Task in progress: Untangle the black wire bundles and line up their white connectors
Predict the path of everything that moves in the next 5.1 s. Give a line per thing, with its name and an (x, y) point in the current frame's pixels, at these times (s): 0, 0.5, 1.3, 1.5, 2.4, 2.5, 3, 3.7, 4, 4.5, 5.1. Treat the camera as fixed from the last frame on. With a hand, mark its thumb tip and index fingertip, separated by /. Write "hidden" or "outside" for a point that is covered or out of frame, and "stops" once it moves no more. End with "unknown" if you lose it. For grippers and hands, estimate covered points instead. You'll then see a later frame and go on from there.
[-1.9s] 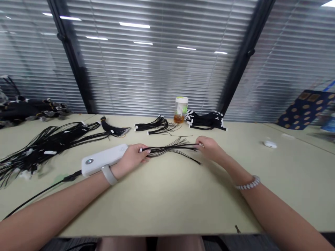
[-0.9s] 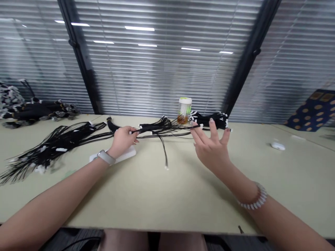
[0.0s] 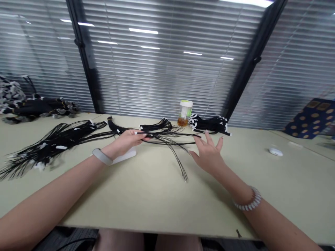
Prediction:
black wire bundle with white connectors: (166, 139) (168, 143) (175, 143) (176, 132) (173, 161) (171, 165) (170, 172) (173, 164) (173, 164) (169, 164) (172, 171)
left hand: (148, 135)/(148, 137) (149, 140)/(152, 146) (156, 141)/(159, 141) (157, 137)/(158, 140) (160, 144)/(159, 152) (159, 142)/(160, 151) (164, 146)/(160, 156) (158, 141)/(159, 153) stops
right hand: (193, 149)/(193, 138) (190, 153)/(187, 140) (209, 132)/(215, 110) (223, 121)/(215, 103) (173, 137)/(168, 135) (169, 150)/(161, 150) (164, 158)/(161, 160) (180, 144)/(174, 147) (180, 154)/(176, 154) (183, 162)/(178, 163) (162, 161)/(172, 165)

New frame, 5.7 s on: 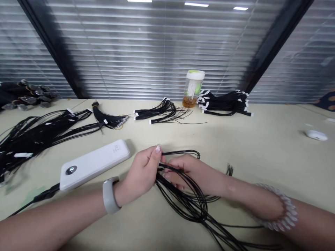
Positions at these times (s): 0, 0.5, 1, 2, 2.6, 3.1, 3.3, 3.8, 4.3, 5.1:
black wire bundle with white connectors: (184, 195) (185, 195) (184, 187) (186, 176) (188, 183) (196, 217) (198, 223) (201, 230) (200, 233) (199, 234)
left hand: (160, 147)/(162, 163) (162, 148)/(163, 165) (162, 145)/(162, 161) (163, 143)/(168, 151) (166, 145)/(167, 160) (172, 154)/(172, 174) (175, 159)/(175, 179) (176, 162)/(177, 183) (179, 166)/(180, 186) (179, 167)/(178, 187)
right hand: (166, 176)/(180, 183) (165, 177)/(178, 183) (184, 175)/(191, 179) (221, 120)/(218, 125) (231, 131)/(221, 117) (195, 176)/(194, 179) (194, 178)/(191, 183) (194, 181)/(187, 185) (193, 185)/(189, 190) (195, 188)/(191, 193)

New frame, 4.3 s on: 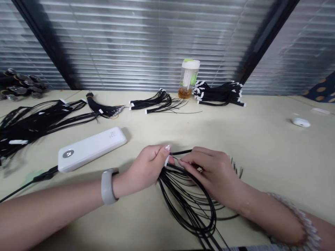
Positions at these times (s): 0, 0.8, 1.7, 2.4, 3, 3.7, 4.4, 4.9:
black wire bundle with white connectors: (188, 201) (187, 202) (188, 201) (189, 198) (186, 183) (187, 185) (187, 188) (184, 188)
left hand: (172, 147)/(172, 165) (171, 148)/(170, 166) (172, 148)/(173, 165) (175, 148)/(170, 164) (168, 139)/(168, 152) (166, 140)/(169, 152) (176, 161)/(166, 158) (175, 160)/(165, 157)
right hand: (184, 163)/(180, 168) (185, 165)/(182, 170) (185, 159)/(181, 164) (184, 157)/(181, 162) (194, 145)/(193, 143) (181, 169)/(187, 181) (207, 152)/(207, 156) (217, 139)/(209, 129)

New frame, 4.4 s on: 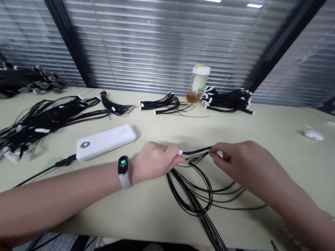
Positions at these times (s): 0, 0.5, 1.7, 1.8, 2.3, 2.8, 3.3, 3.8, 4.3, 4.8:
left hand: (185, 159)/(174, 156) (184, 158)/(173, 156) (185, 159)/(172, 156) (185, 158)/(172, 156) (184, 157)/(172, 156) (183, 156)/(172, 156) (183, 157)/(172, 156) (175, 147)/(174, 157) (177, 146)/(178, 158) (178, 149)/(177, 159)
right hand: (214, 155)/(214, 159) (226, 142)/(219, 132) (211, 162)/(218, 170) (210, 169)/(216, 174) (201, 161)/(204, 169) (197, 155)/(194, 161) (200, 151)/(200, 162) (195, 156)/(195, 163) (191, 155)/(193, 164) (189, 156)/(190, 164)

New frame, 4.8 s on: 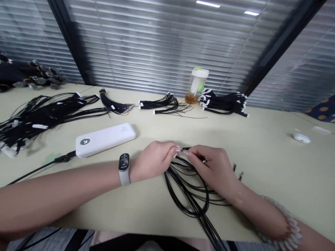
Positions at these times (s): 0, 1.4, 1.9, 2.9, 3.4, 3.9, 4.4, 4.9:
black wire bundle with white connectors: (188, 188) (188, 178) (189, 175) (191, 183) (190, 178) (190, 179) (189, 174) (189, 166)
left hand: (177, 148)/(175, 158) (176, 140)/(174, 153) (176, 136)/(175, 148) (176, 141)/(176, 151) (175, 138)/(176, 147) (175, 140)/(176, 149) (175, 136)/(175, 147) (173, 130)/(172, 146)
right hand: (187, 155)/(188, 163) (192, 152)/(186, 151) (205, 143)/(204, 132) (186, 173)/(196, 185) (187, 168)/(195, 179) (180, 171)/(187, 180) (193, 161)/(194, 168) (237, 128)/(230, 126)

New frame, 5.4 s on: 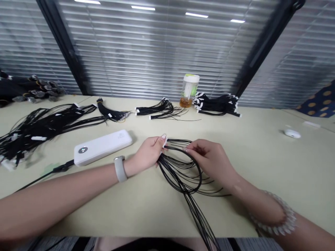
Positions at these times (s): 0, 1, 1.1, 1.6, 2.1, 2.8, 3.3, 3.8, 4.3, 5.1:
black wire bundle with white connectors: (183, 171) (183, 181) (184, 181) (182, 174) (182, 170) (184, 173) (184, 174) (186, 174) (185, 166) (183, 173)
left hand: (169, 136)/(167, 150) (174, 144)/(168, 158) (173, 145)/(169, 159) (170, 139)/(168, 152) (167, 136)/(168, 149) (170, 140)/(169, 152) (172, 141)/(169, 153) (172, 141)/(169, 154) (169, 135)/(168, 149) (170, 137)/(168, 151)
right hand: (185, 149)/(187, 154) (181, 152)/(181, 157) (181, 152)/(181, 157) (179, 159)/(187, 147) (179, 169)/(191, 178) (174, 163)/(179, 172) (170, 162)/(176, 171) (174, 163)/(180, 172) (215, 129)/(210, 125) (186, 150)/(188, 157)

